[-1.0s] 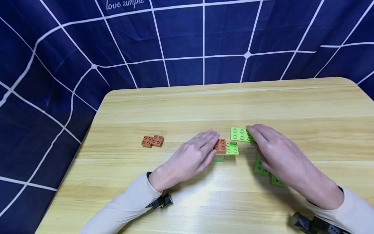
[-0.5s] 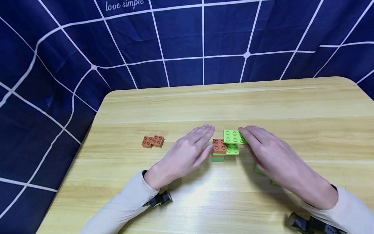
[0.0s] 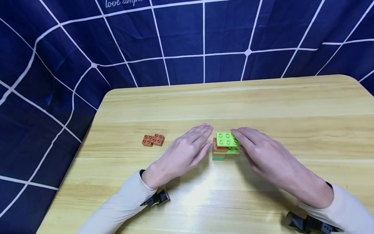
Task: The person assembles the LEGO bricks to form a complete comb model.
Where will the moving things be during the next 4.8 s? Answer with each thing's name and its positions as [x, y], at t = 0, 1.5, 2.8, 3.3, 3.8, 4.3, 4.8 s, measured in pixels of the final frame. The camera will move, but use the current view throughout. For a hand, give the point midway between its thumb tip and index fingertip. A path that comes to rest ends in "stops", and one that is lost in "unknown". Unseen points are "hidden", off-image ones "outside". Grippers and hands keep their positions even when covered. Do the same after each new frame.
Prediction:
left hand: [217, 138] [227, 142] stops
right hand: [243, 139] [240, 140] [234, 140] stops

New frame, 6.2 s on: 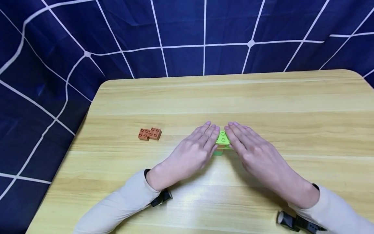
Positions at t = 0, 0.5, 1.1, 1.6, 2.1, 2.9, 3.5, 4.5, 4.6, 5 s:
brown 2x2 brick: [155, 133] [155, 133] [155, 133] [155, 133] [155, 133] [158, 135] [167, 135] [178, 133] [179, 133] [185, 132]
left hand: [223, 139] [219, 139] [221, 139] [211, 137] [167, 134] [164, 137] [174, 135] [184, 133] [185, 133] [191, 133]

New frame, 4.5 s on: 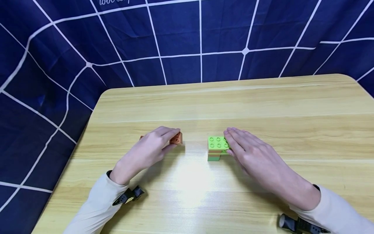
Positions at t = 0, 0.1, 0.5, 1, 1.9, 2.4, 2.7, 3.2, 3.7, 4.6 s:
brown 2x2 brick: [176, 138] [176, 138] [183, 137] [193, 139] [206, 141] [215, 141] stops
left hand: [183, 138] [183, 138] [189, 138] [196, 137] [213, 140] [222, 139] [226, 140] [224, 141] [220, 139] [219, 138]
right hand: [233, 142] [233, 142] [233, 143] [234, 143] [234, 142] [237, 142] [237, 142] [230, 139] [225, 137] [223, 138]

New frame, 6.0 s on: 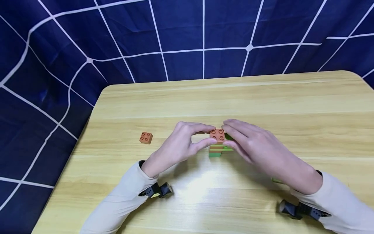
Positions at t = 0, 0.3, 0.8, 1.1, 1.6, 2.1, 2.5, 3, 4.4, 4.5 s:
lime green 2x4 plate: hidden [263, 162] [263, 162] [263, 162] [266, 159] [261, 151] [257, 141] [254, 132] [236, 131] [236, 131]
right hand: [229, 136] [252, 136] [266, 157] [272, 160] [272, 157] [272, 150] [266, 138] [264, 131] [243, 130] [243, 130]

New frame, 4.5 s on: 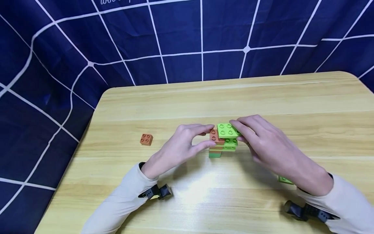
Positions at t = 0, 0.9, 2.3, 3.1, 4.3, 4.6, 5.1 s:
lime green 2x4 plate: [233, 131] [225, 133] [222, 134] stops
left hand: [221, 136] [220, 135] [221, 129] [221, 130] [224, 140] [223, 143] [223, 145]
right hand: [240, 130] [231, 132] [230, 129] [230, 131] [231, 134] [233, 137] [232, 137]

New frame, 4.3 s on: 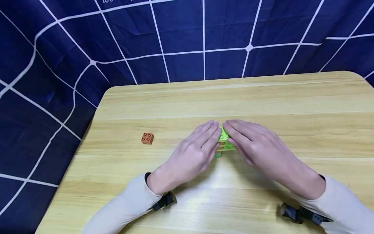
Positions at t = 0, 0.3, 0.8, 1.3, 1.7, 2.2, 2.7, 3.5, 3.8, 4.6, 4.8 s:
brown 2x2 brick: [147, 138] [147, 138] [147, 138] [147, 138] [147, 138] [147, 138] [148, 138] [150, 141] [152, 141] [155, 141] [156, 141]
left hand: [225, 139] [225, 143] [224, 145] [224, 143] [187, 130] [154, 135] [154, 141] [153, 145] [155, 143] [158, 144] [159, 143]

